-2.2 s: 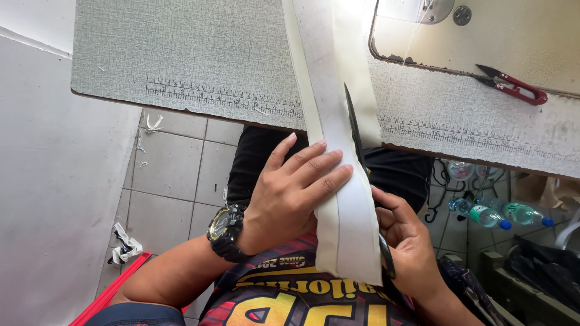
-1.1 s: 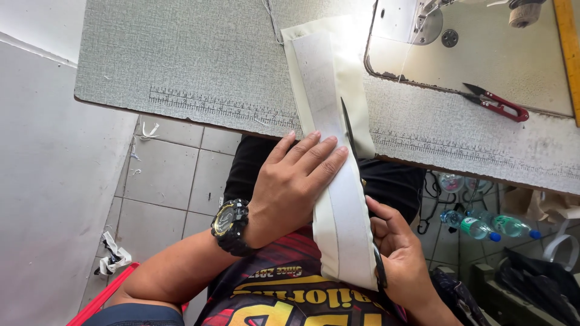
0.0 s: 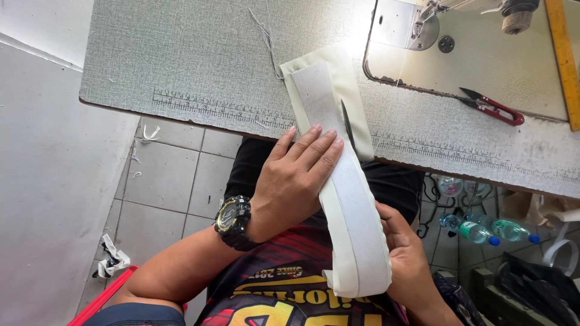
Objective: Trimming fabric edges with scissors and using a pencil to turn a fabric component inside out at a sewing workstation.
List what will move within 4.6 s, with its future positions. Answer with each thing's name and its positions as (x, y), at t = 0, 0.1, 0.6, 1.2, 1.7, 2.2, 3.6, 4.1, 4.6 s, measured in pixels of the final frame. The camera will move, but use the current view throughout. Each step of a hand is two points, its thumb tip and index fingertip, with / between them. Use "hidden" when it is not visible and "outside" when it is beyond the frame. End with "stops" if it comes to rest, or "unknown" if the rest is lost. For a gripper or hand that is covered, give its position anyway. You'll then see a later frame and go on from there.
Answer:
white fabric collar piece: (344, 186) (345, 187) (350, 197) (351, 203) (349, 209) (348, 218) (164, 65) (198, 16) (208, 82)
large black tailor's scissors: (352, 138) (352, 138) (353, 140) (356, 144) (361, 164) (361, 174) (378, 196) (377, 200) (400, 185)
left hand: (331, 172)/(341, 144) (331, 173)/(342, 145) (335, 187)/(347, 159) (335, 170)/(344, 146) (335, 179)/(343, 154) (335, 190)/(342, 162) outside/(139, 1) (255, 52)/(267, 26) (281, 133)/(281, 116)
right hand: (351, 249)/(363, 205) (351, 253)/(363, 208) (354, 242)/(364, 197) (351, 234)/(361, 191) (350, 236)/(362, 187) (353, 226)/(363, 182) (377, 252)/(389, 203) (369, 258)/(385, 205) (391, 244)/(406, 191)

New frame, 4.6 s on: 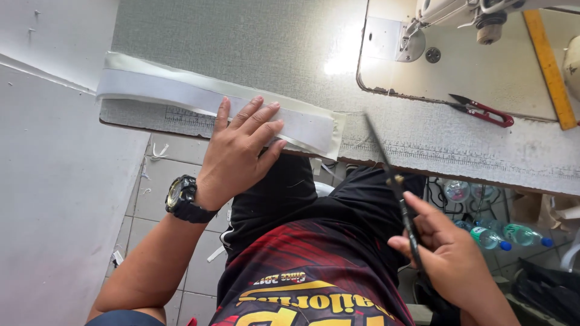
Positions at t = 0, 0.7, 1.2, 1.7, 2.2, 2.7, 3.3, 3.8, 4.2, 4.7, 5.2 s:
white fabric collar piece: (216, 100) (213, 120) (217, 131) (220, 133) (221, 134) (238, 140) (248, 133) (250, 133) (250, 132) (252, 135) (222, 125)
large black tailor's scissors: (399, 188) (392, 225) (357, 199) (358, 200) (355, 193) (354, 190) (357, 188) (368, 191) (365, 180) (388, 214) (380, 230)
left hand: (283, 143)/(282, 127) (294, 142)/(286, 118) (297, 154)/(289, 128) (297, 155)/(290, 131) (296, 158)/(290, 135) (316, 129)/(310, 119) (335, 108)/(329, 108) (336, 116)/(332, 95) (336, 116)/(333, 96) (325, 105)/(322, 101) (285, 89)/(281, 86)
right hand: (394, 245)/(405, 194) (395, 283)/(400, 226) (353, 255)/(363, 208) (353, 255)/(364, 208) (351, 246)/(362, 201) (347, 241)/(360, 197) (353, 241)/(364, 198) (372, 247)/(375, 204) (366, 230)/(372, 191) (391, 276)/(398, 224) (389, 285)/(384, 228)

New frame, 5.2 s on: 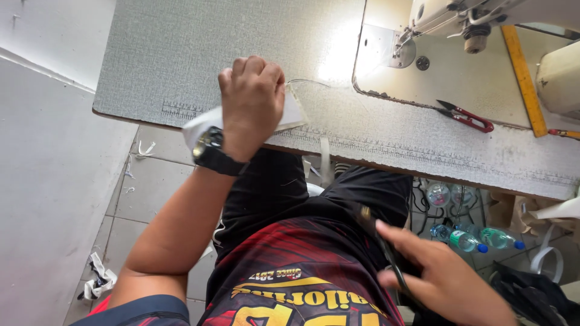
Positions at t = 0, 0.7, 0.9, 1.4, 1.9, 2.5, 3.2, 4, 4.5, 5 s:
white fabric collar piece: (222, 120) (228, 128) (227, 130) (223, 132) (221, 130) (219, 130) (248, 137) (248, 147) (240, 129) (333, 80)
large black tailor's scissors: (373, 226) (328, 201) (320, 183) (315, 193) (307, 181) (310, 181) (319, 186) (322, 186) (367, 188) (397, 183)
left hand: (285, 88)/(281, 84) (275, 84)/(277, 60) (273, 86)/(276, 59) (282, 94)/(278, 87) (279, 96)/(276, 88) (273, 92)/(276, 94) (275, 154)/(286, 115) (281, 158)/(286, 119) (309, 36)/(296, 27) (328, 98)/(326, 61)
right hand: (382, 279)/(377, 225) (341, 256)/(344, 210) (330, 236)/(336, 194) (341, 244)/(342, 203) (326, 231)/(333, 191) (328, 231)/(335, 191) (346, 239)/(347, 198) (339, 241)/(346, 199) (375, 240)/(387, 198) (396, 240)/(412, 198)

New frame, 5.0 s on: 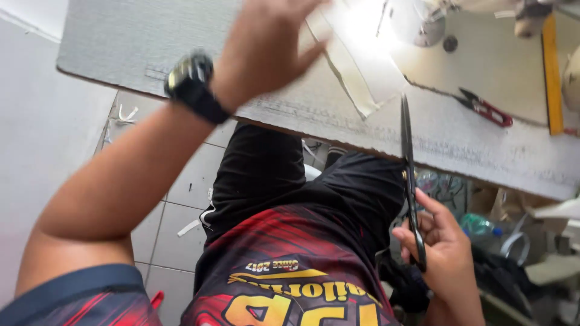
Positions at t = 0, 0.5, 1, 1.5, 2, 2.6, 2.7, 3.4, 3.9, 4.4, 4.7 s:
white fabric collar piece: (349, 54) (304, 50) (302, 65) (304, 64) (304, 61) (288, 60) (290, 80) (267, 160) (470, 186) (402, 194) (399, 194)
large black tailor's scissors: (410, 178) (391, 201) (392, 202) (393, 205) (403, 204) (478, 85) (491, 79) (490, 89) stops
left hand: (341, 76)/(344, 30) (330, 151)/(338, 108) (329, 137)/(333, 121) (329, 138)/(334, 129) (330, 139)/(336, 130) (324, 179)/(334, 173) (324, 196)/(334, 189) (224, 121)/(250, 102) (438, 243)/(443, 230) (358, 106)/(372, 101) (379, 163)/(389, 159)
right hand: (396, 234)/(416, 192) (398, 260)/(400, 214) (390, 259)/(397, 214) (388, 263)/(399, 218) (398, 259)/(412, 215) (460, 138)/(479, 94) (455, 130)/(468, 97) (334, 213)/(328, 214) (446, 213)/(443, 211) (422, 190)/(419, 201) (416, 190)/(413, 198)

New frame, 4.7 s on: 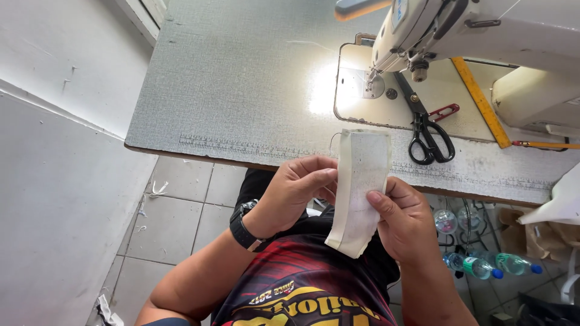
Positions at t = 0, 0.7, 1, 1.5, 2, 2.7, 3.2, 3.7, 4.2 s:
white fabric collar piece: (359, 195) (356, 196) (353, 195) (374, 203) (424, 212) (379, 225) (386, 229) (381, 185) (367, 181)
left hand: (336, 171)/(345, 169) (331, 170)/(338, 175) (331, 176)/(327, 176) (372, 188)/(364, 184) (394, 202)/(409, 193) (369, 195)/(370, 183) (377, 190)/(368, 188) (370, 157)/(368, 162) (333, 143)/(338, 129)
right hand: (373, 191)/(373, 198) (371, 202)/(365, 201) (365, 205)/(364, 209) (383, 200)/(390, 165) (454, 197)/(446, 169) (407, 223)/(442, 177) (438, 211)/(436, 164) (406, 192)/(401, 129) (399, 178)/(405, 139)

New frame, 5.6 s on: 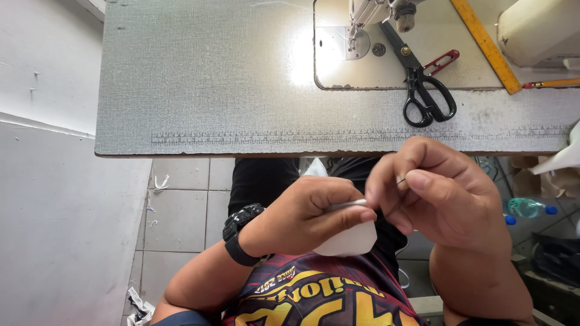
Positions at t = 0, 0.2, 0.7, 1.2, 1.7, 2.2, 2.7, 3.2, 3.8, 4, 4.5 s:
white fabric collar piece: (349, 234) (349, 233) (363, 202) (367, 211) (450, 210) (293, 176) (329, 188) (340, 206) (329, 231) (323, 235) (334, 247)
left hand: (372, 219)/(344, 223) (371, 215)/(329, 214) (362, 183)/(366, 183) (364, 190)/(339, 194) (313, 213)/(316, 201) (133, 125)/(67, 113) (343, 175)/(323, 141) (356, 190)/(369, 150) (359, 214)/(371, 183) (356, 212)/(374, 192) (341, 242)/(383, 202)
right hand: (410, 179)/(407, 188) (406, 168)/(402, 180) (361, 211)/(365, 204) (367, 211)/(364, 214) outside (481, 216)/(474, 190) (366, 172)/(374, 142) (370, 175)/(366, 165) (390, 205)/(388, 180) (393, 219)/(389, 197) (401, 210)/(386, 200)

